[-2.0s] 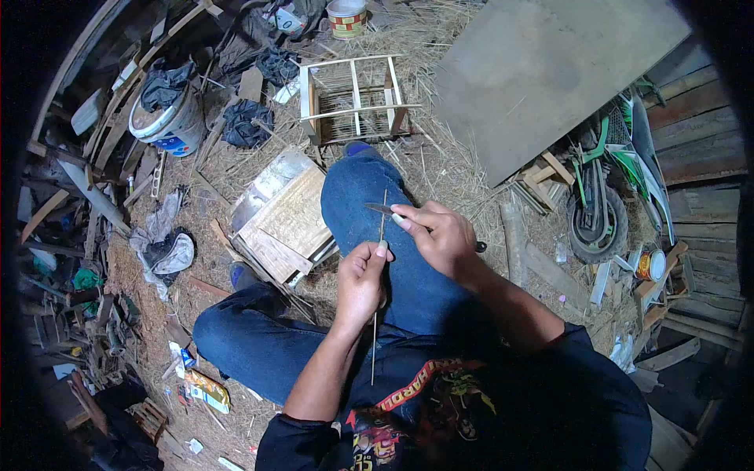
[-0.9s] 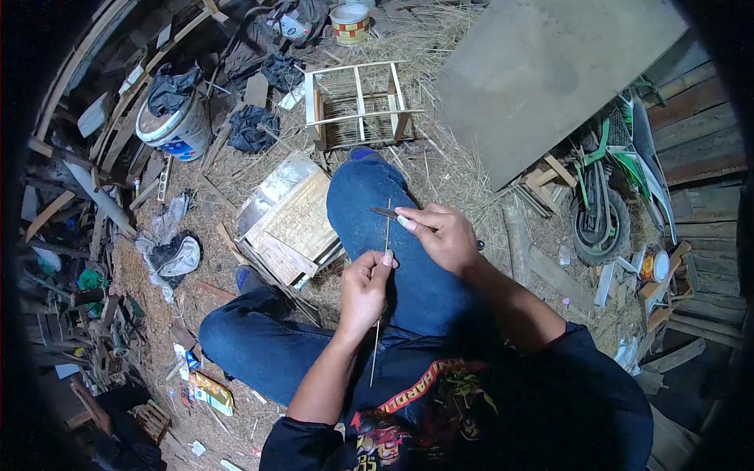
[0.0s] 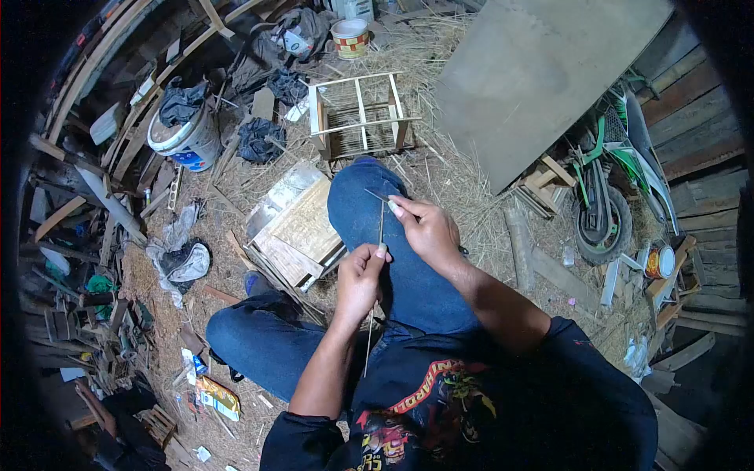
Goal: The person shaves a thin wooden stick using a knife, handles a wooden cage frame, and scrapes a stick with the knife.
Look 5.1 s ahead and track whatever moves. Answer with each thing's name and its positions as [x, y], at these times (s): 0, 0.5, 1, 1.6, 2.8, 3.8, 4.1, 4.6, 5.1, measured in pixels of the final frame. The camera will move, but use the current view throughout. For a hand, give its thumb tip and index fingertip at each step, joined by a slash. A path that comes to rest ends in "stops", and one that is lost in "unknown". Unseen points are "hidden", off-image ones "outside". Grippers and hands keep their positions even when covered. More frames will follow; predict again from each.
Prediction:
knife with black handle: [403, 211] [420, 210] [441, 161] [404, 193] [237, 83] [206, 149] [209, 145] [208, 149] [225, 90]
thin wooden stick: [376, 286] [377, 286] [376, 275] [378, 270] [225, 169] [201, 179] [202, 180] [206, 185] [210, 184]
left hand: [381, 247]/[388, 262] [382, 250]/[388, 263] [380, 243]/[386, 258] [382, 248]/[385, 261] [221, 146]/[227, 133] [195, 163]/[206, 145] [194, 161]/[206, 144] [201, 162]/[215, 150] [211, 166]/[218, 145]
right hand: [398, 210]/[397, 200] [410, 183]/[397, 204] [425, 145]/[417, 161] [369, 201]/[379, 206] [224, 90]/[226, 89] [207, 154]/[216, 142] [209, 143]/[221, 133] [205, 144]/[222, 139] [208, 102]/[223, 113]

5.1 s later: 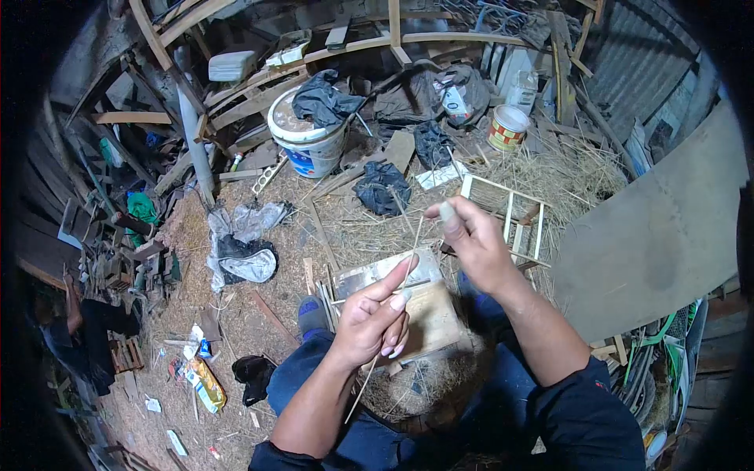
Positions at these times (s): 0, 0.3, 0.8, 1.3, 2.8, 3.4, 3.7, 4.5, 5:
knife with black handle: [462, 206] [454, 225] [405, 267] [402, 275] [449, 230] [409, 272] [417, 259] [407, 271] [404, 271]
thin wooden stick: [391, 318] [399, 320] [379, 327] [373, 328] [384, 336] [377, 334] [381, 342] [372, 350] [375, 352]
left hand: [402, 297]/[411, 259] [411, 294]/[416, 259] [385, 289]/[398, 254] [378, 283]/[394, 252] [399, 301]/[413, 265] [387, 287]/[399, 257] [390, 292]/[399, 262] [378, 291]/[396, 263] [388, 299]/[398, 268]
right hand: [438, 211]/[438, 225] [423, 233]/[429, 240] [413, 267]/[433, 261] [404, 270]/[424, 267] [424, 225]/[425, 232] [410, 278]/[426, 271] [415, 261]/[429, 259] [408, 275]/[423, 269] [405, 271]/[420, 269]

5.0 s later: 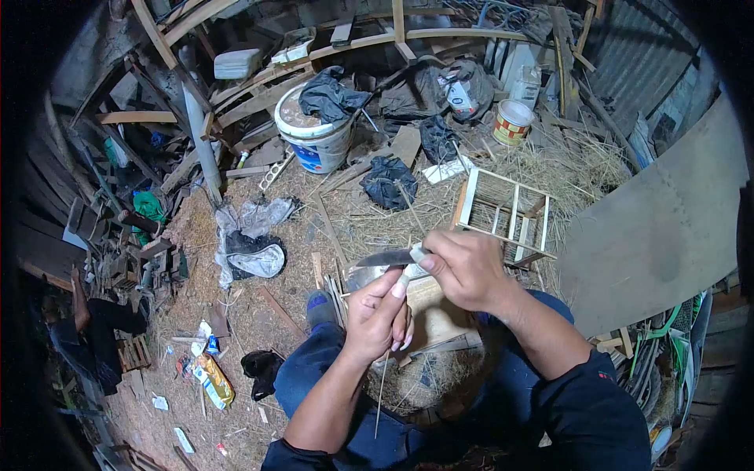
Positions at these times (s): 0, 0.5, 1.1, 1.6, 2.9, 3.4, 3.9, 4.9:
knife with black handle: [417, 256] [420, 262] [419, 259] [419, 259] [417, 262] [443, 226] [417, 264] [415, 270]
right hand: [418, 255]/[432, 254] [414, 261]/[430, 260] [414, 264]/[428, 256] [417, 264]/[431, 256] [413, 268]/[428, 259] [440, 227]/[453, 229] [413, 270]/[431, 261] [412, 271]/[430, 266]

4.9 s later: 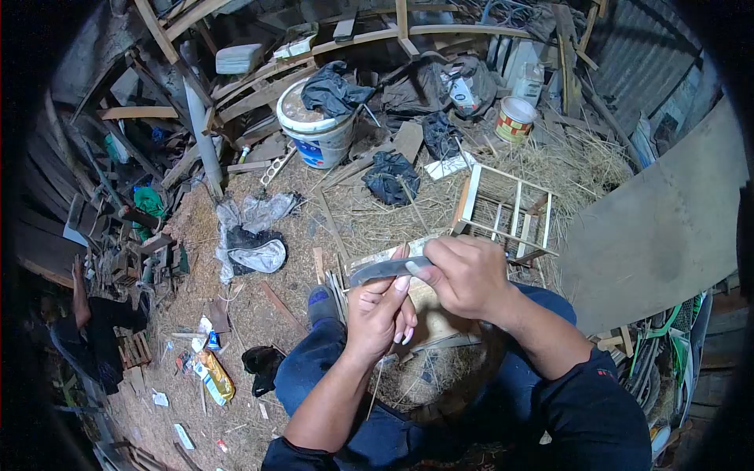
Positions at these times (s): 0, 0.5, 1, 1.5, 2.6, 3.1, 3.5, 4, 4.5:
knife with black handle: [421, 265] [421, 264] [422, 261] [435, 233] [420, 261] [444, 230] [419, 261] [418, 260] [430, 250]
left hand: [402, 277]/[410, 253] [402, 278]/[416, 267] [402, 277]/[410, 255] [402, 281]/[407, 250] [395, 280]/[402, 248] [402, 287]/[408, 252] [402, 282]/[404, 253] [398, 283]/[408, 257] [397, 282]/[403, 254]
right hand: [418, 266]/[436, 261] [416, 269]/[435, 261] [418, 265]/[437, 259] [428, 236]/[444, 236] [415, 268]/[431, 256] [437, 230]/[453, 235] [415, 269]/[435, 260] [416, 264]/[435, 256] [425, 254]/[444, 250]

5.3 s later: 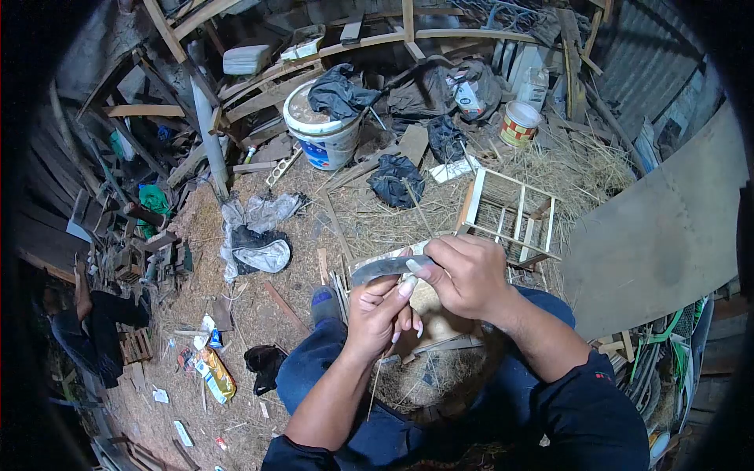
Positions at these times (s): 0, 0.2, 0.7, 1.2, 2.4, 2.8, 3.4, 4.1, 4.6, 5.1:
knife with black handle: [422, 263] [432, 248] [420, 264] [420, 265] [446, 234] [418, 269] [412, 266] [442, 244] [421, 267] [444, 233]
left hand: [407, 281]/[413, 257] [404, 284]/[408, 257] [397, 275]/[402, 252] [397, 278]/[409, 260] [400, 289]/[407, 270] [394, 286]/[401, 268] [386, 280]/[392, 257] [406, 281]/[410, 261] [393, 276]/[402, 258] [394, 278]/[402, 264]
right hand: [417, 269]/[438, 263] [427, 246]/[446, 246] [415, 271]/[435, 263] [415, 273]/[434, 263] [440, 234]/[459, 240] [415, 273]/[434, 264] [408, 274]/[426, 265] [409, 253]/[415, 256] [416, 275]/[432, 262] [439, 236]/[456, 241]

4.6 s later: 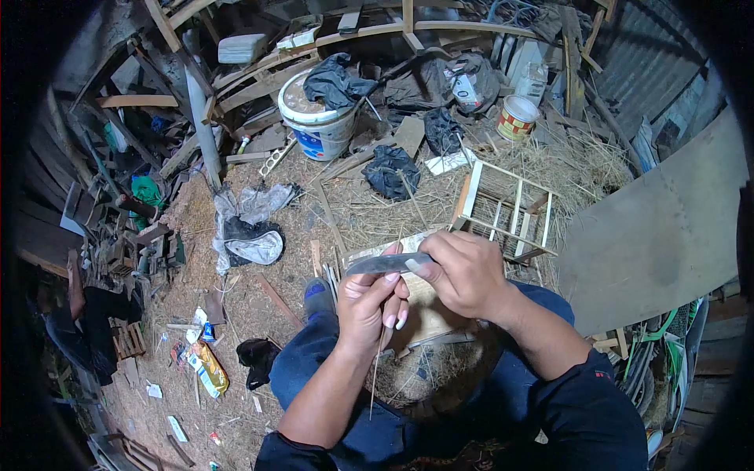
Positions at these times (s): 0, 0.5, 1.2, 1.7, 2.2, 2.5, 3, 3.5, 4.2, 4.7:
knife with black handle: [419, 260] [444, 225] [436, 226] [415, 246] [409, 259] [433, 214] [411, 253] stops
left hand: [390, 270]/[399, 251] [391, 271]/[399, 257] [382, 269]/[391, 254] [382, 265]/[392, 252] [385, 269]/[394, 253] [384, 272]/[390, 248] [386, 270]/[394, 248] [388, 271]/[400, 268] [382, 269]/[391, 249] [392, 272]/[402, 257]
right hand: [415, 269]/[431, 255] [439, 228]/[456, 234] [431, 227]/[447, 235] [414, 245]/[428, 242] [404, 261]/[420, 256] [429, 211]/[443, 221] [407, 256]/[423, 252] [404, 264]/[420, 258] [398, 264]/[415, 259] [406, 261]/[424, 257]

